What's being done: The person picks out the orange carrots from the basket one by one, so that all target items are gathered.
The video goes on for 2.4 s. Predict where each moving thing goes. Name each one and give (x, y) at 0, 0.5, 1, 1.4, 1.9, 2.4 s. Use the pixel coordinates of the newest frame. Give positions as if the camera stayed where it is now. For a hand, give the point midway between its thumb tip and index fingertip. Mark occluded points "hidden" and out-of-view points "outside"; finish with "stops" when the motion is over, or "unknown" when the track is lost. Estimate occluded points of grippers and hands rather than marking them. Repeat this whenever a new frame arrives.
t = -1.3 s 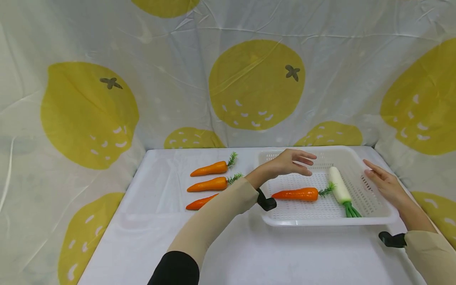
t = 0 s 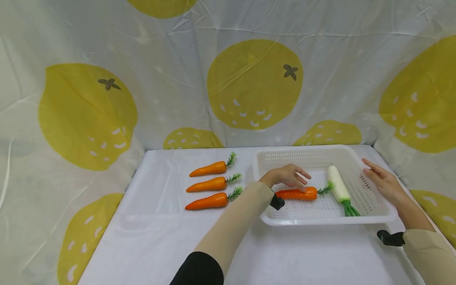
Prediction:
orange carrot with green leaves: (301, 194) (301, 194) (301, 192) (306, 188) (311, 186) (307, 184)

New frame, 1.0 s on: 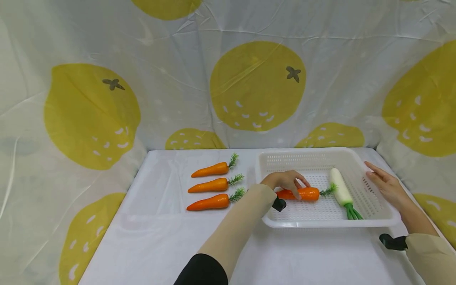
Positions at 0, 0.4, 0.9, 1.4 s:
orange carrot with green leaves: (303, 194) (308, 190) (314, 188) (309, 186)
left hand: (302, 194) (306, 191) (314, 189) (309, 186)

